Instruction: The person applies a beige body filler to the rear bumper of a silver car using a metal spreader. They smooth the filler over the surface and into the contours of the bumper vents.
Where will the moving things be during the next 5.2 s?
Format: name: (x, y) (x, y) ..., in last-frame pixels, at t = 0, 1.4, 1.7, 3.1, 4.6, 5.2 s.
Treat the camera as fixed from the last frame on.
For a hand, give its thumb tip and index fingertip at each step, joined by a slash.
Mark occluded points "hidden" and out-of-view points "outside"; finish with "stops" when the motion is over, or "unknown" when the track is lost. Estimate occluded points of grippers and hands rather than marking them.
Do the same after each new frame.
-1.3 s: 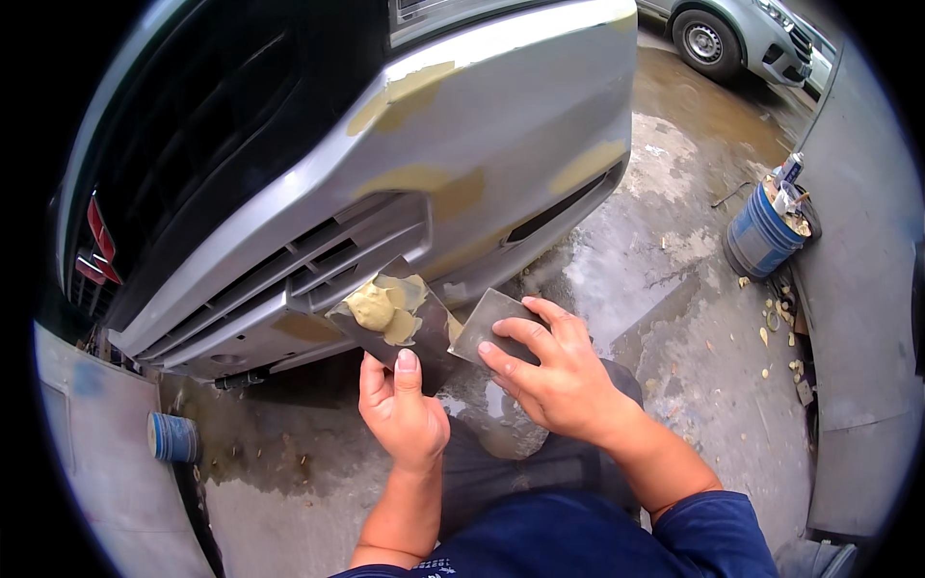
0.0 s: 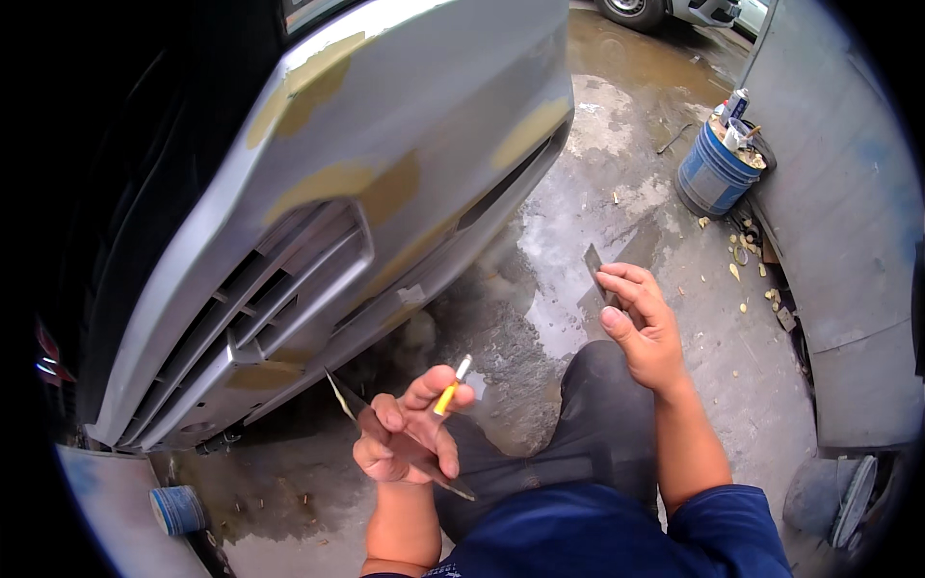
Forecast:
metal mixing plate with beige filler: (397, 439) (359, 468) (491, 476) (539, 442) (412, 392) (413, 395)
rectangular metal spreader: (604, 282) (658, 296) (600, 199) (517, 166) (500, 177) (518, 154)
cigarette with yellow holder: (452, 386) (572, 444) (667, 380) (547, 345) hidden hidden
left hand: (378, 436)/(390, 431) (386, 505)/(387, 514) (522, 492)/(544, 497) (523, 461)/(532, 430) (409, 406)/(395, 385) (408, 410)/(393, 389)
right hand: (604, 317)/(600, 281) (646, 302)/(645, 273) (597, 229)/(593, 193) (523, 200)/(500, 169) (508, 216)/(485, 179) (517, 192)/(507, 155)

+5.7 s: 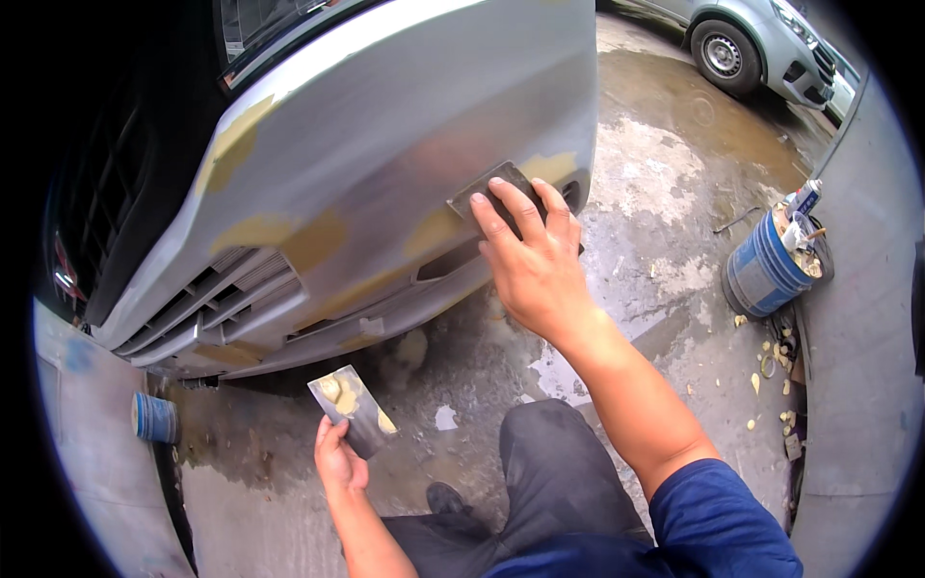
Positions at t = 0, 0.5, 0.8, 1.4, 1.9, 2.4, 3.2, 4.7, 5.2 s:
metal mixing plate with beige filler: (353, 410) (355, 408) (352, 410) (364, 405) (360, 408) (363, 405) (365, 404) (364, 395) (371, 396)
rectangular metal spreader: (500, 204) (493, 204) (483, 210) (478, 291) (453, 375) (474, 254) (500, 201) (452, 391) (539, 186)
left hand: (344, 423)/(341, 399) (346, 421)/(341, 396) (344, 422)/(340, 396) (362, 421)/(354, 392) (360, 425)/(351, 389) (358, 420)/(351, 396) (361, 418)/(353, 392) (373, 415)/(358, 392) (371, 412)/(365, 393)
right hand: (494, 248)/(480, 204) (492, 249)/(474, 208) (489, 257)/(469, 214) (478, 343)/(465, 303) (467, 404)/(443, 382) (479, 295)/(450, 255) (493, 252)/(480, 206) (468, 418)/(440, 396) (534, 227)/(522, 183)

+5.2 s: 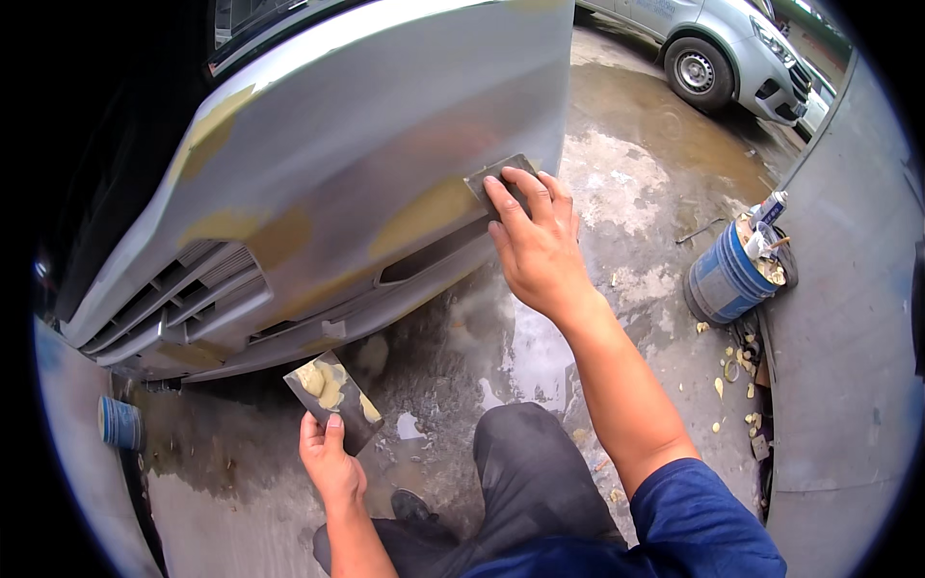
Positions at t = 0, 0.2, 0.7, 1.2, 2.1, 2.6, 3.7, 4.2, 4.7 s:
rectangular metal spreader: (507, 191) (500, 195) (498, 194) (489, 226) (501, 228) (517, 194) (503, 185) stops
right hand: (500, 231)/(491, 187) (495, 232)/(482, 189) (494, 227)/(481, 190) (485, 260)/(469, 222) (498, 260)/(486, 221) (514, 225)/(501, 188) (496, 223)/(486, 185) stops

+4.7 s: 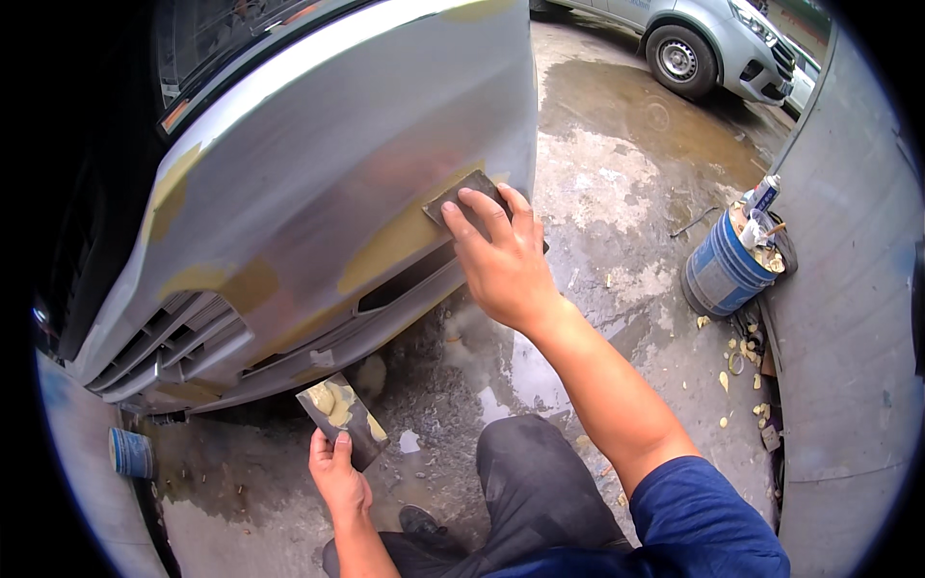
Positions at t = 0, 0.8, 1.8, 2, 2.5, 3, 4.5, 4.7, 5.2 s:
metal mixing plate with beige filler: (343, 419) (344, 420) (351, 415) (353, 417) (354, 417) (354, 415) (390, 402) (401, 398) (383, 427)
rectangular metal spreader: (468, 208) (472, 220) (498, 222) (473, 199) (489, 215) (480, 249) (445, 353) (437, 375) (532, 178)
left hand: (344, 433)/(337, 416) (347, 434)/(339, 416) (355, 428)/(348, 411) (355, 429)/(347, 411) (355, 430)/(347, 413) (354, 428)/(346, 412) (395, 423)/(386, 398) (405, 422)/(395, 392) (381, 441)/(376, 419)
right hand: (471, 246)/(452, 209) (472, 257)/(456, 218) (496, 263)/(485, 227) (478, 240)/(466, 199) (486, 252)/(473, 211) (481, 283)/(463, 243) (466, 393)/(436, 371) (464, 411)/(429, 393) (533, 216)/(524, 180)

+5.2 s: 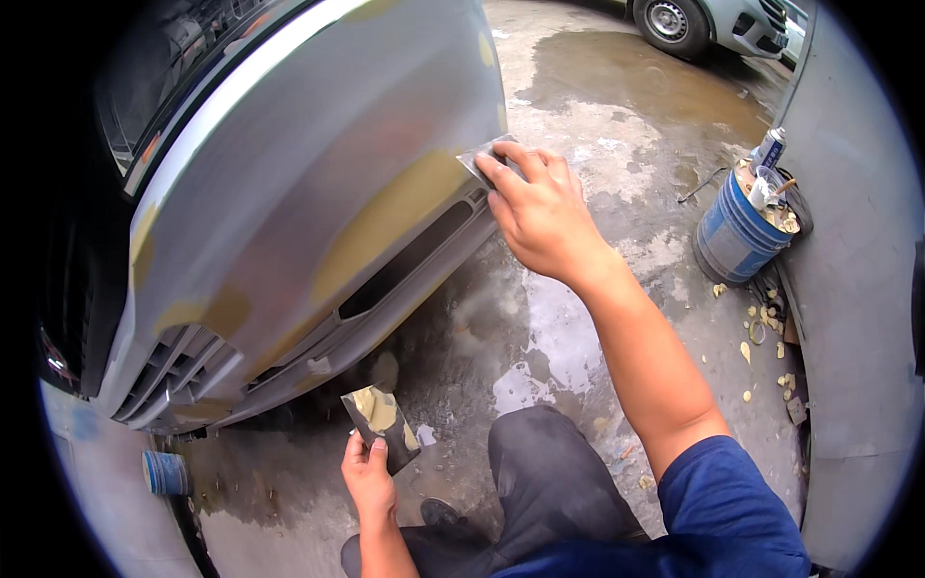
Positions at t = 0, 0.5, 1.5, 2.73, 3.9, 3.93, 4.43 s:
rectangular metal spreader: (490, 162) (477, 159) (478, 184) (462, 152) (464, 159) (458, 163) (469, 162)
right hand: (497, 202)/(482, 166) (482, 199)/(464, 165) (495, 212)/(478, 180) (471, 194)/(453, 153) (471, 183)/(475, 157) (462, 187)/(467, 160) (480, 176)/(476, 158)

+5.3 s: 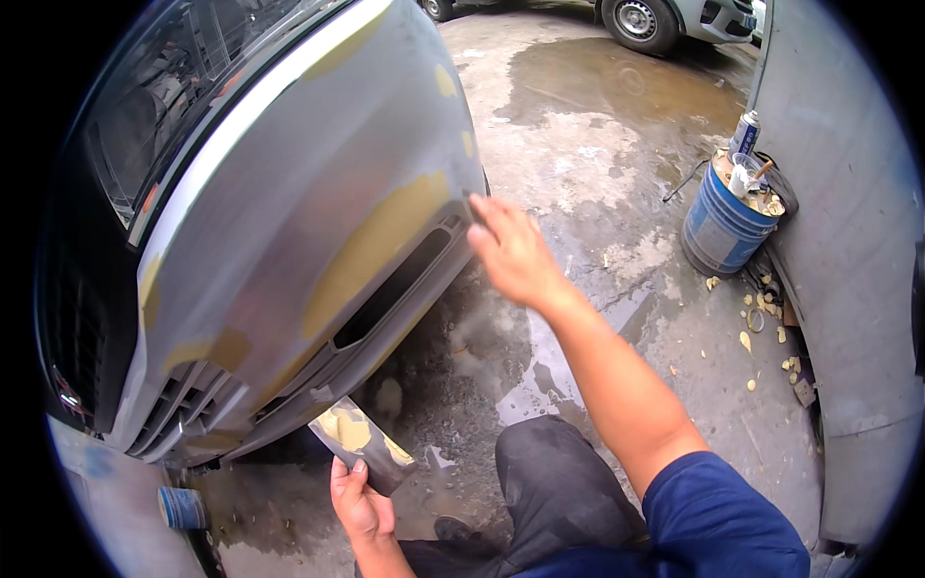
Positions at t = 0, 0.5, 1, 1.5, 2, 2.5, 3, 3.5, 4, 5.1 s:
rectangular metal spreader: (474, 211) (429, 252) (427, 223) (430, 220) (430, 238) (453, 223) (439, 270) (424, 435) (400, 314) (383, 310)
left hand: (362, 464)/(349, 432) (377, 462)/(367, 436) (379, 464)/(368, 437) (379, 464)/(369, 439) (376, 464)/(367, 439) (371, 467)/(362, 441) (369, 466)/(356, 440) (364, 463)/(349, 442) (368, 456)/(358, 439) (370, 449)/(362, 431)
right hand: (477, 232)/(477, 200) (421, 287)/(418, 246) (427, 259)/(420, 216) (432, 250)/(435, 212) (434, 261)/(435, 229) (461, 250)/(460, 216) (442, 307)/(433, 270) (447, 464)/(419, 450) (414, 350)/(381, 323) (396, 341)/(364, 320)

